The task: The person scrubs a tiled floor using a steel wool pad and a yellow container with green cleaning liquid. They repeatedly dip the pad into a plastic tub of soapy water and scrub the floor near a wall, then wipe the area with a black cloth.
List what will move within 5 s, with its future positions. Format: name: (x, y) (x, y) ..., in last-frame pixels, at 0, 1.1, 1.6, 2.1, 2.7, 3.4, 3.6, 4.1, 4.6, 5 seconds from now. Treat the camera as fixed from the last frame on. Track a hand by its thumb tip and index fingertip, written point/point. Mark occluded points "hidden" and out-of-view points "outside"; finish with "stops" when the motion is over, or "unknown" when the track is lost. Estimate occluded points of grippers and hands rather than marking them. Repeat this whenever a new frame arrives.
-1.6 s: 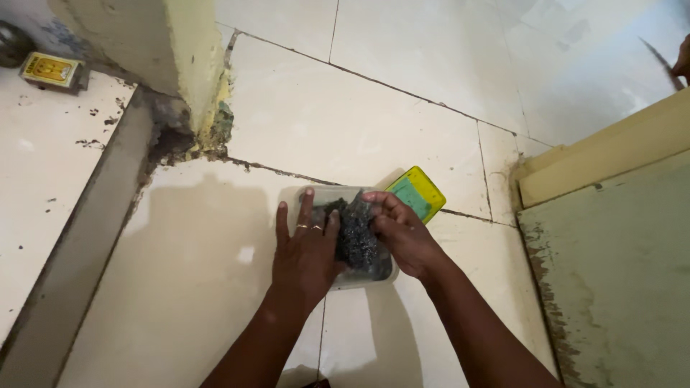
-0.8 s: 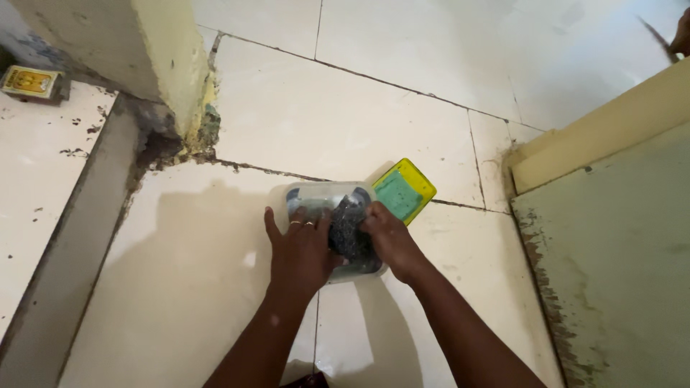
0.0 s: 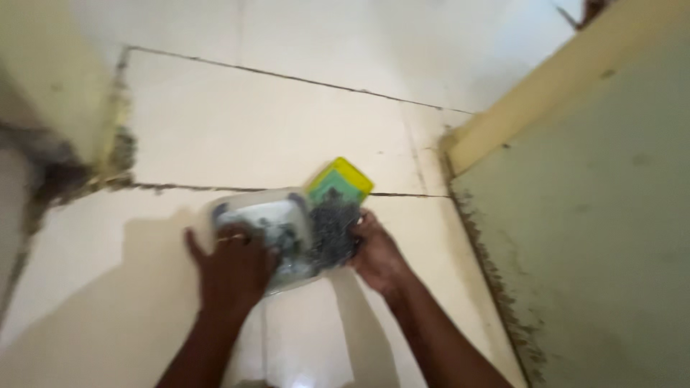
dark steel wool pad: (333, 230) (457, 220) (398, 243) (459, 215) (451, 267) (452, 251) (456, 254) (432, 250) (443, 240) (460, 226)
left hand: (273, 251)/(257, 234) (364, 274)/(372, 244) (367, 272)/(376, 247) (365, 274)/(376, 249) (388, 290)/(389, 252) (390, 290)/(391, 255) (389, 289)/(391, 253) (392, 291)/(395, 252) (391, 298)/(390, 254) (397, 298)/(391, 246)
right hand: (361, 229)/(354, 212) (432, 244)/(433, 222) (423, 242)/(424, 222) (428, 248)/(427, 224) (433, 274)/(431, 251) (439, 273)/(439, 254) (437, 270)/(436, 251) (431, 268)/(429, 248) (439, 257)/(436, 233) (447, 246)/(445, 232)

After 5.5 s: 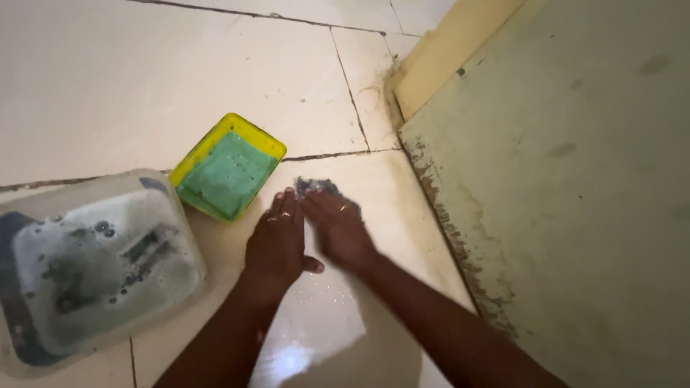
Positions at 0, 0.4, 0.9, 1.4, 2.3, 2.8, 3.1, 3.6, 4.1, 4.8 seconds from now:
dark steel wool pad: (321, 194) (302, 176) (426, 203) (407, 273) (463, 307) (453, 306) (463, 326) (473, 341) (469, 331) (434, 367)
left hand: (317, 265)/(296, 192) (314, 264)/(286, 187) (346, 312)/(338, 232) (366, 355)/(365, 273) (373, 354)/(368, 271) (378, 355)/(371, 272) (376, 354)/(370, 271) (379, 358)/(382, 279) (379, 358)/(382, 279) (379, 352)/(380, 275)
right hand: (337, 192)/(324, 172) (304, 195)/(299, 181) (396, 234)/(419, 199) (382, 298)/(393, 264) (433, 352)/(460, 308) (425, 352)/(450, 318) (418, 352)/(456, 315) (419, 350)/(459, 327) (429, 370)/(448, 331) (426, 383)/(431, 341)

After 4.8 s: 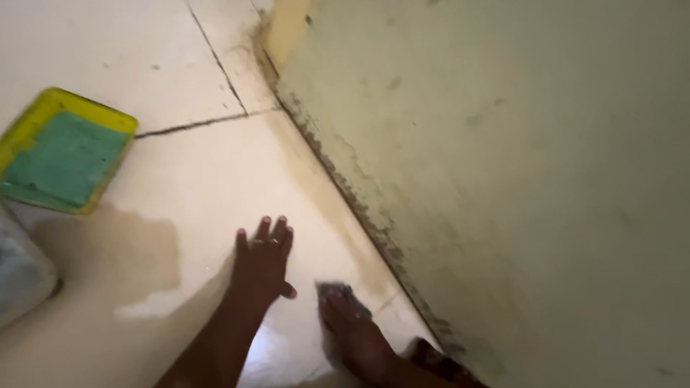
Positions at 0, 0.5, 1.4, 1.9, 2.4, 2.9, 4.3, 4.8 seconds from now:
dark steel wool pad: (340, 295) (366, 245) (341, 229) (298, 238) (308, 213) (305, 188) (254, 188) (294, 144)
left hand: (291, 293)/(287, 225) (294, 297)/(291, 228) (287, 285)/(282, 218) (242, 263)/(235, 196) (238, 258)/(228, 192) (240, 255)/(226, 186) (224, 239)/(202, 173) (218, 227)/(201, 174)
right hand: (334, 311)/(335, 274) (356, 278)/(360, 250) (335, 259)/(329, 233) (316, 247)/(304, 223) (305, 231)/(293, 208) (309, 217)/(296, 187) (294, 188)/(277, 170) (280, 176)/(262, 154)

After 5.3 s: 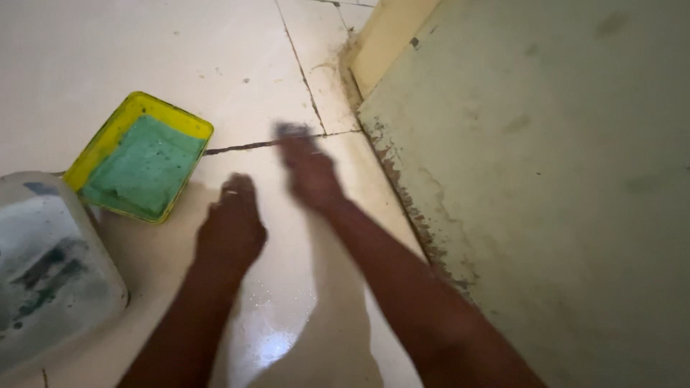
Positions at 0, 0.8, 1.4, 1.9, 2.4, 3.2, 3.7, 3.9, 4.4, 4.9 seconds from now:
dark steel wool pad: (294, 136) (337, 300) (382, 219) (332, 241) (312, 244) (301, 185) (289, 233) (284, 173) (295, 138) (433, 263)
left hand: (263, 222)/(246, 178) (300, 277)/(304, 215) (295, 266)/(296, 212) (279, 220)/(287, 202) (265, 208)/(273, 183) (265, 177)/(242, 169) (257, 161)/(233, 161) (259, 171)/(239, 153) (278, 177)/(250, 167) (349, 241)/(327, 220)
right hand: (303, 165)/(284, 130) (344, 311)/(338, 290) (338, 285)/(331, 261) (338, 257)/(326, 233) (323, 266)/(296, 247) (317, 208)/(300, 183) (278, 241)/(268, 231) (286, 201)/(268, 181) (288, 174)/(284, 142) (410, 289)/(413, 253)

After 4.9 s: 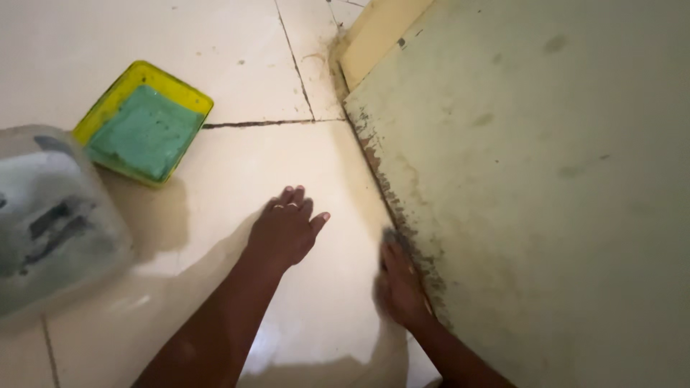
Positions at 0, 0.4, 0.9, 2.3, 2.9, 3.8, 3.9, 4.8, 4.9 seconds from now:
dark steel wool pad: (394, 241) (361, 282) (398, 246) (405, 299) (414, 291) (317, 299) (331, 261) (359, 178) (352, 175)
left hand: (323, 214)/(305, 197) (321, 229)/(307, 209) (307, 263)/(315, 211) (338, 308)/(357, 252) (338, 303)/(355, 253) (272, 267)/(292, 203) (273, 266)/(292, 201) (265, 255)/(272, 183) (266, 252)/(267, 178)
right hand: (373, 263)/(378, 233) (381, 290)/(384, 262) (382, 279)/(381, 257) (398, 289)/(393, 267) (389, 303)/(386, 274) (348, 271)/(337, 239) (350, 261)/(338, 229) (341, 210)/(338, 183) (339, 213)/(333, 183)

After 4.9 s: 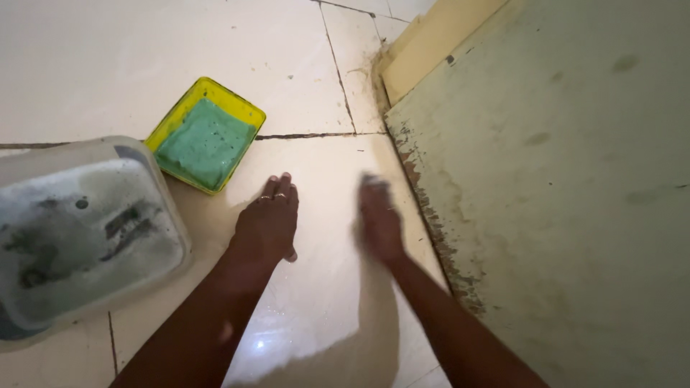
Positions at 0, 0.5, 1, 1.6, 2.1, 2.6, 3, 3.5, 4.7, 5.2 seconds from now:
dark steel wool pad: (374, 186) (311, 203) (301, 205) (369, 138) (372, 141) (355, 276) (330, 261) (370, 186) (302, 173) (320, 132)
left hand: (287, 260)/(290, 187) (275, 187)/(275, 172) (279, 152)/(253, 145) (266, 133)/(249, 136) (299, 178)/(275, 160) (309, 227)/(312, 188) (298, 243)/(309, 198) (280, 239)/(289, 187) (291, 146)/(256, 135) (282, 164)/(244, 142)
right hand: (360, 224)/(355, 194) (328, 215)/(320, 193) (316, 209)/(297, 188) (339, 157)/(340, 133) (361, 178)/(354, 153) (395, 266)/(390, 239) (371, 251)/(362, 220) (359, 218)/(351, 189) (303, 193)/(290, 176) (309, 163)/(300, 139)

